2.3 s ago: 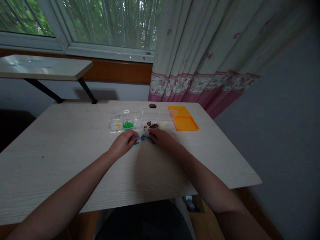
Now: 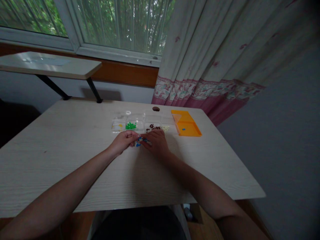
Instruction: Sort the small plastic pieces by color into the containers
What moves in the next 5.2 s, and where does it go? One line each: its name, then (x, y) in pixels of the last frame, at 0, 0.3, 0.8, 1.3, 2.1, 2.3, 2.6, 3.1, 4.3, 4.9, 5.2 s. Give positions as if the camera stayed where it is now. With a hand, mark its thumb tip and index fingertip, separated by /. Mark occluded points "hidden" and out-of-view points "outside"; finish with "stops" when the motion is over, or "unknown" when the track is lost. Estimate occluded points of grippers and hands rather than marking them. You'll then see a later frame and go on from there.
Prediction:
small blue plastic piece: (138, 136) (140, 137) (171, 121) (181, 127) stops
small blue plastic piece: hidden hidden hidden hidden (141, 138) (141, 139) (144, 138) (172, 120) hidden (189, 127) (189, 127)
left hand: (141, 136)/(138, 139) (141, 138)/(139, 140) (140, 137)/(141, 137) (138, 135)/(142, 133) (141, 142)/(143, 135) (141, 143)/(143, 135) (140, 143)/(143, 136) (141, 146)/(132, 141) (141, 143)/(135, 145) (140, 133)/(136, 142) (141, 135)/(137, 143)
right hand: (140, 142)/(140, 136) (142, 140)/(142, 139) (172, 121)/(172, 122) (183, 126)/(184, 128) (145, 143)/(142, 138) (144, 143)/(142, 140) (145, 142)/(143, 142) (172, 121)/(170, 121) (190, 124)/(190, 123) (143, 140)/(141, 134) (140, 141)/(139, 140)

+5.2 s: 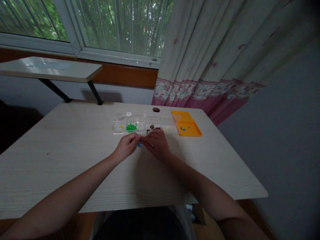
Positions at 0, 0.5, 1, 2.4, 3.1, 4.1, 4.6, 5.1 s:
small blue plastic piece: (141, 138) (168, 123) (184, 128) (184, 127) (184, 127) hidden hidden hidden
small blue plastic piece: hidden (139, 140) (139, 140) (140, 141) (141, 136) (175, 120) (184, 128) (184, 128)
left hand: (142, 136)/(138, 144) (137, 136)/(136, 139) (136, 136)/(136, 139) (142, 147)/(140, 147) (141, 135)/(138, 142) (138, 137)/(137, 141) (137, 141)/(135, 142) (137, 143)/(137, 143)
right hand: (141, 142)/(140, 141) (169, 124)/(168, 123) (184, 125)/(187, 126) (155, 135)/(154, 135) (148, 140)/(143, 136) (178, 121)/(175, 121) (187, 127)/(187, 128) (178, 122)/(176, 122)

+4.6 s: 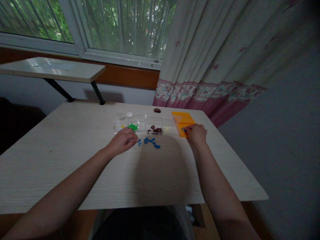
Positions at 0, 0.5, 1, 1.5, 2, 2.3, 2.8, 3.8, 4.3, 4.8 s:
small blue plastic piece: hidden (139, 140) (140, 141) (141, 141) (143, 139) (144, 140) (159, 129) (187, 128) (186, 120) (184, 119)
right hand: (187, 128)/(187, 129) (179, 123)/(177, 123) (159, 133)/(158, 134) (152, 140)/(150, 139) (146, 144)/(143, 141) (146, 143)/(144, 143) (159, 131)/(158, 132) (189, 127)/(190, 127) (188, 121)/(186, 122) (186, 120)/(184, 121)

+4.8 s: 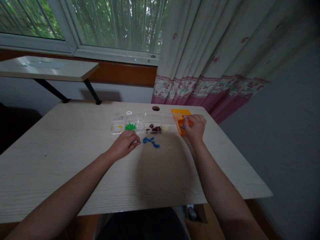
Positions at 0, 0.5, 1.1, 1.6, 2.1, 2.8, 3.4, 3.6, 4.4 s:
small blue plastic piece: hidden (140, 141) (141, 139) (146, 136) (171, 120) (176, 123) (182, 125) hidden hidden
small blue plastic piece: hidden hidden hidden hidden hidden (141, 142) (139, 139) (141, 139) (173, 120)
left hand: (139, 143)/(139, 143) (139, 141)/(139, 142) (141, 139)/(139, 144) (140, 139)/(141, 142) (141, 145)/(141, 143) (140, 142)/(138, 143) (139, 135)/(139, 141) (140, 137)/(140, 142) (137, 142)/(137, 138)
right hand: (186, 118)/(184, 118) (160, 130)/(158, 130) (143, 144)/(140, 143) (148, 139)/(146, 138) (172, 121)/(171, 121) unknown

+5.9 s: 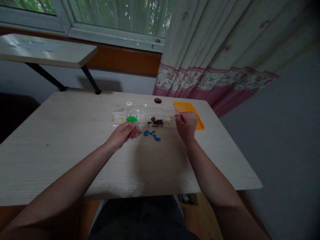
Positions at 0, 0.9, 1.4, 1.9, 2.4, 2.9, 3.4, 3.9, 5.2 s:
small blue plastic piece: (138, 133) (144, 133) (155, 125) (188, 111) (183, 119) (184, 120) (185, 120) hidden hidden
left hand: (137, 125)/(136, 130) (144, 132)/(144, 131) (139, 135)/(139, 131) (139, 134)/(139, 133) (139, 135)/(138, 134) (139, 134)/(138, 134) (140, 136)/(139, 135) (139, 134)/(138, 135) (141, 131)/(140, 134)
right hand: (177, 116)/(175, 118) (145, 138)/(144, 136) (157, 127)/(155, 126) (189, 111)/(187, 111) (185, 116)/(186, 117) (179, 114)/(177, 117) (159, 125)/(158, 128) (152, 132)/(153, 134) (149, 134)/(148, 134)

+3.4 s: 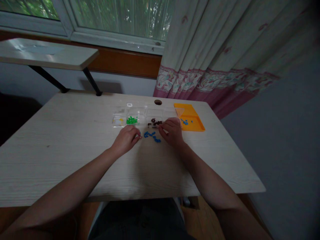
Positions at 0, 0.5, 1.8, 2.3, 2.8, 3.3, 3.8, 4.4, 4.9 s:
small blue plastic piece: hidden (142, 134) (142, 133) (144, 134) (153, 127) (182, 119) (185, 122) hidden hidden
left hand: (140, 137)/(139, 136) (140, 135)/(138, 136) (141, 133)/(140, 136) (143, 133)/(141, 137) (139, 132)/(140, 129) (139, 135)/(138, 134) (134, 130)/(136, 131) (132, 137)/(131, 136) (139, 135)/(137, 136)
right hand: (159, 127)/(158, 129) (152, 133)/(153, 135) (149, 136)/(148, 135) (147, 137)/(144, 135) (155, 129)/(154, 129) (185, 118)/(184, 119) (189, 119)/(189, 120) (181, 118)/(180, 119) (164, 123)/(163, 124)

